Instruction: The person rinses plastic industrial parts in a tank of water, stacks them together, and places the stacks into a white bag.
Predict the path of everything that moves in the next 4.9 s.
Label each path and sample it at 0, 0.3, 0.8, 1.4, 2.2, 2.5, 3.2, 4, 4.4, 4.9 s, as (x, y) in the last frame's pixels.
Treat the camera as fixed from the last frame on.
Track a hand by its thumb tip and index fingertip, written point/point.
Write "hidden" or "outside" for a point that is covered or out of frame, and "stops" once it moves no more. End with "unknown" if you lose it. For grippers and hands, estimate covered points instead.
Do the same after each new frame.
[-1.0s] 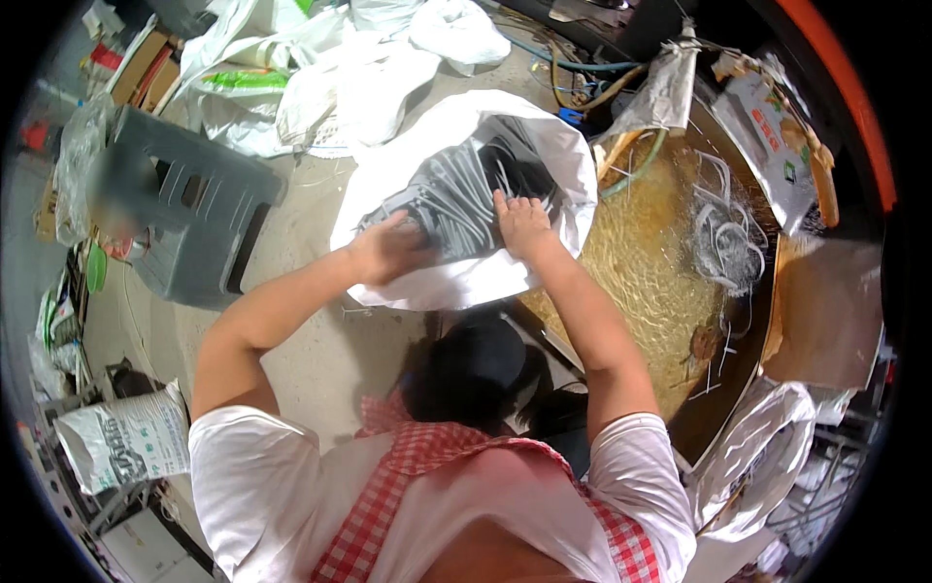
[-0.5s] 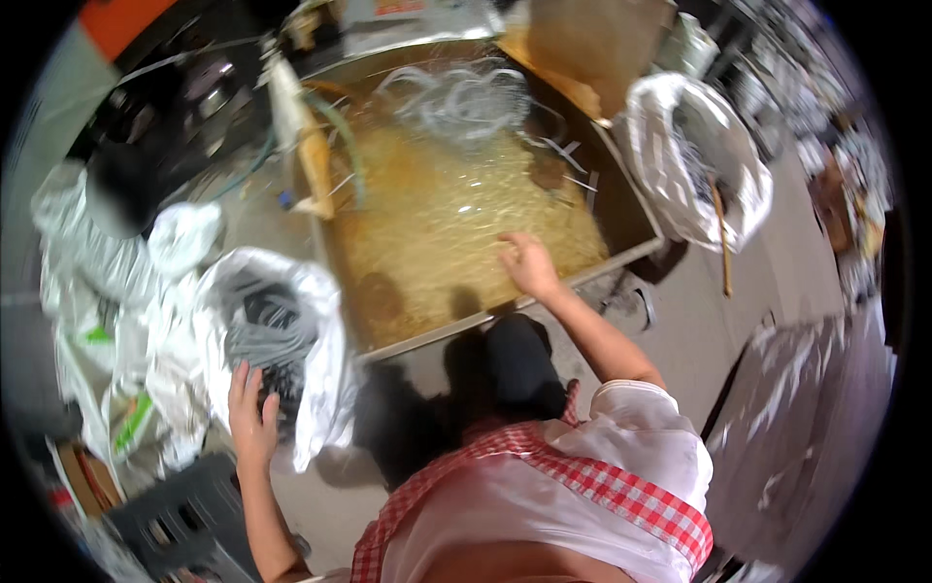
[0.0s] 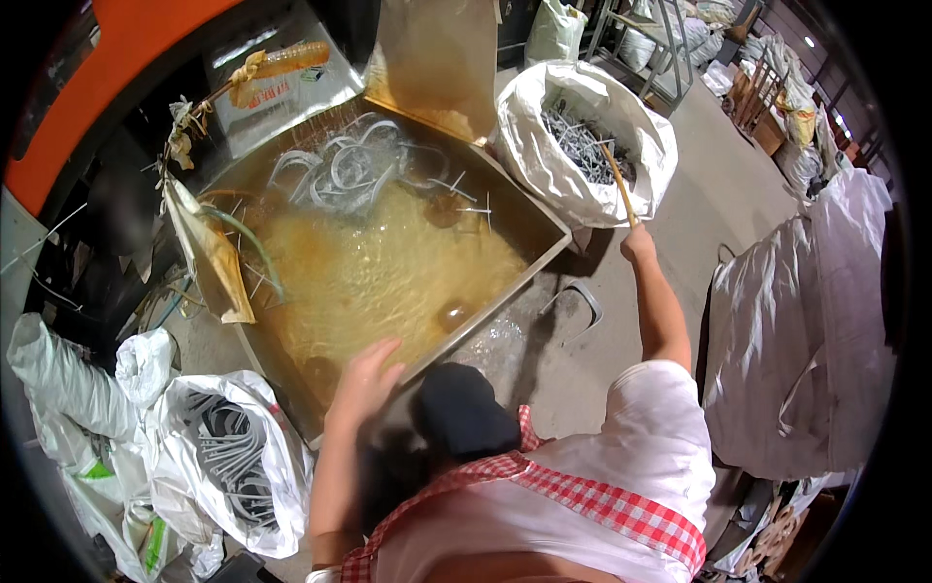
long wooden stick: (620, 185) (618, 242) (717, 207) (492, 224) (427, 270) (423, 278) (415, 193) (374, 158) (354, 151) (336, 146)
left hand: (399, 367)/(395, 342) (386, 364)/(381, 350) (391, 366)/(386, 351) (391, 369)/(387, 355) (384, 371)/(378, 357) (386, 369)/(379, 354) (390, 373)/(381, 359) (387, 373)/(377, 360) (389, 376)/(380, 365) (396, 376)/(387, 365)
right hand: (631, 234)/(635, 233) (618, 303)/(620, 320) (657, 412)/(665, 414) (621, 325)/(620, 337) (570, 304)/(582, 312) (519, 280)/(531, 295) (527, 194)/(533, 190) (416, 136)/(419, 132) (379, 135)/(386, 133) (394, 117)/(396, 107)

